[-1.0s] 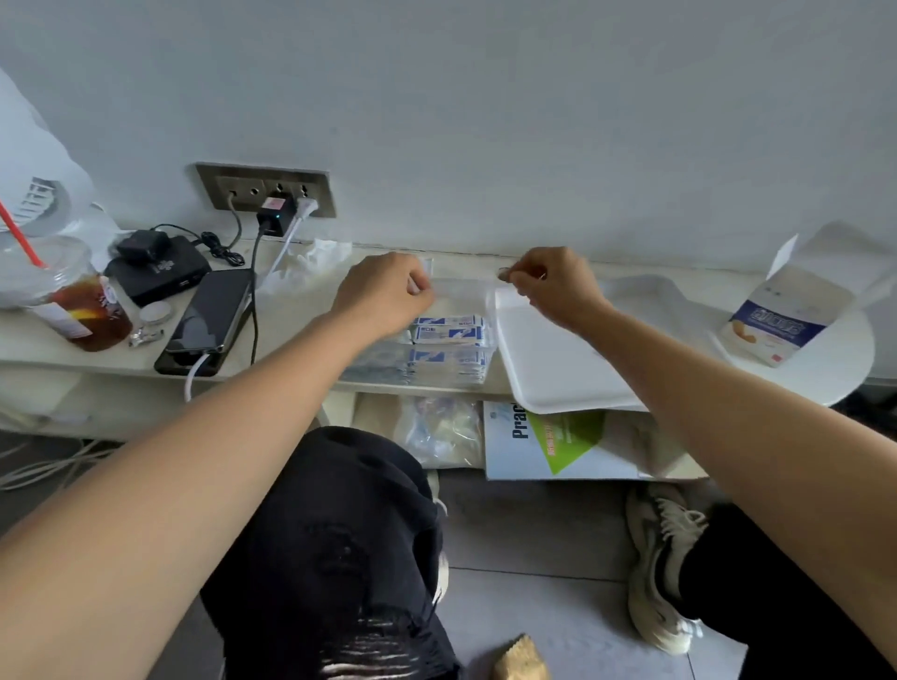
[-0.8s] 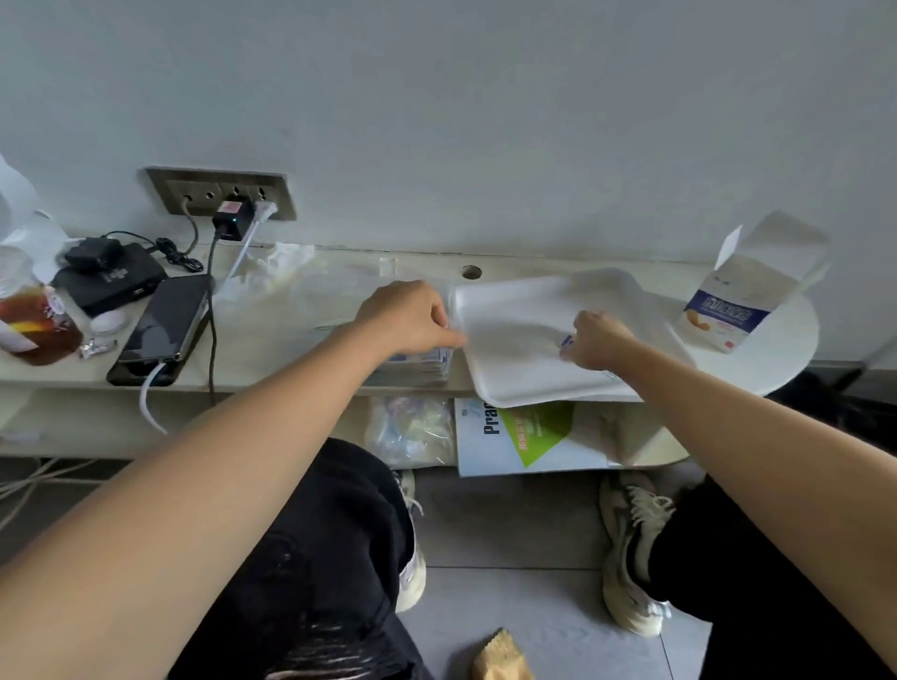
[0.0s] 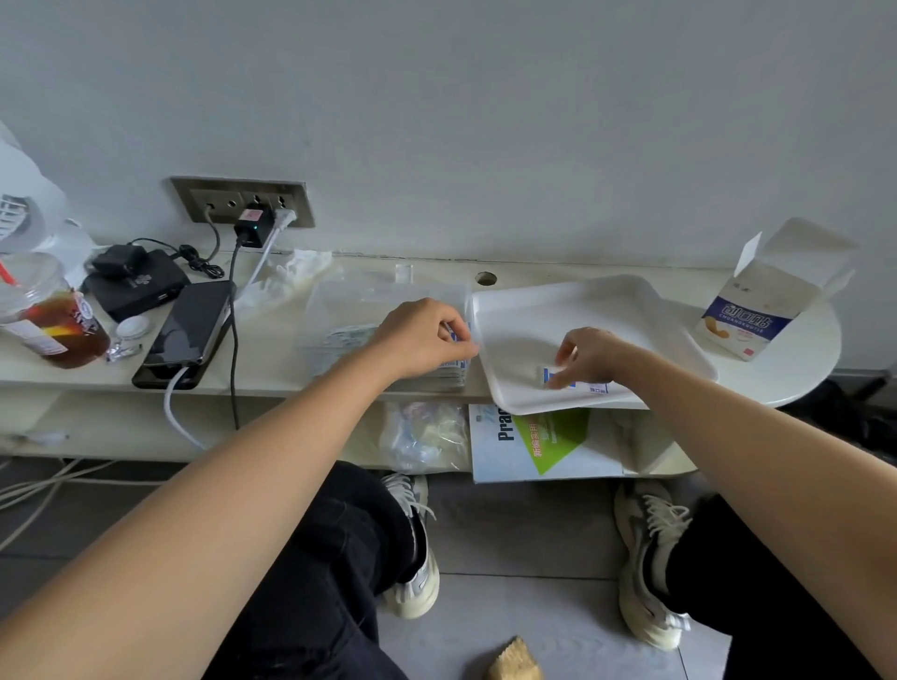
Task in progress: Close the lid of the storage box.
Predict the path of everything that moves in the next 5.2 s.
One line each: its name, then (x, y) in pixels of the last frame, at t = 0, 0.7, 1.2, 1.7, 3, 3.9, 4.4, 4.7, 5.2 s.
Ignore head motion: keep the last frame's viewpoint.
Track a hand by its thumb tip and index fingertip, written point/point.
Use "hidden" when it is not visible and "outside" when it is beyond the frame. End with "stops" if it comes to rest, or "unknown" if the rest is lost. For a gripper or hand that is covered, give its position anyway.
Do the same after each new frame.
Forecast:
blue and white wrapped bandage: (575, 380) (534, 337) (431, 308) (430, 323) hidden hidden hidden hidden hidden
clear plastic storage box with hinged lid: (376, 320) (376, 320) (376, 320) (376, 320) (384, 296) (376, 344) (376, 333) (382, 324) (399, 317)
left hand: (479, 347)/(469, 340) (462, 309)/(457, 310) (411, 300)/(405, 299) (396, 313)/(394, 304) (292, 281)/(311, 309) (332, 318)/(315, 338) (335, 314)/(325, 329) (335, 303)/(330, 321) (455, 303)/(459, 282)
right hand: (550, 379)/(561, 366) (509, 334)/(522, 333) (445, 306)/(446, 297) (449, 325)/(451, 318) (489, 304)/(469, 259) (390, 362)/(395, 304) (388, 347)/(388, 287) (392, 337)/(397, 280) (496, 305)/(504, 277)

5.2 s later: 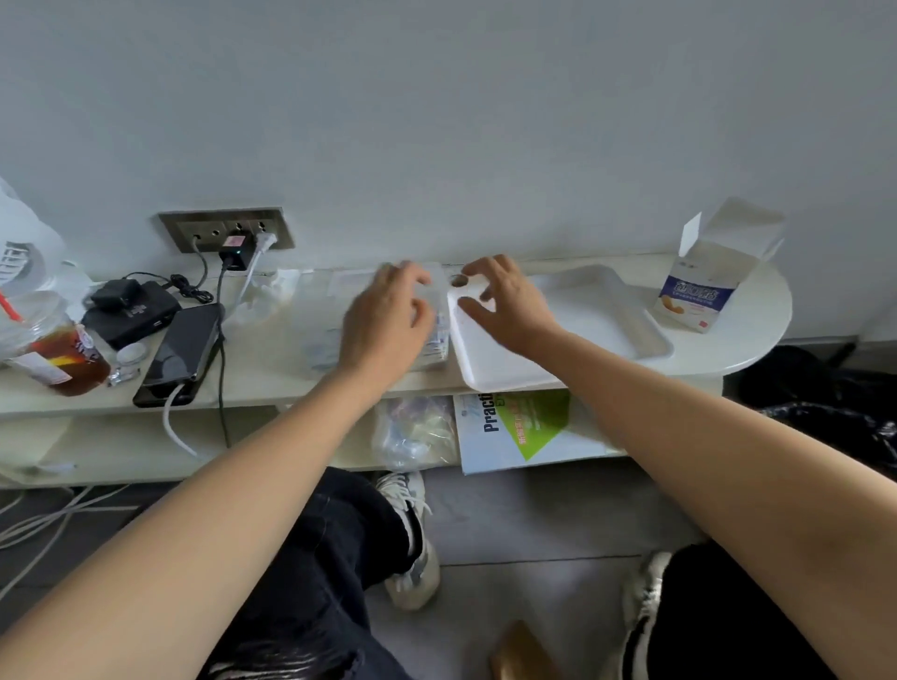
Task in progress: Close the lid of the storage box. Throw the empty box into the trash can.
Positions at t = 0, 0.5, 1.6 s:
white and blue cardboard bandage box: (705, 283) (714, 266) (654, 289)
left hand: (420, 298)/(423, 279) (587, 369)/(601, 363) (650, 314)/(634, 289)
right hand: (461, 299)/(467, 274) (680, 299)/(696, 274) (673, 281)/(725, 242)

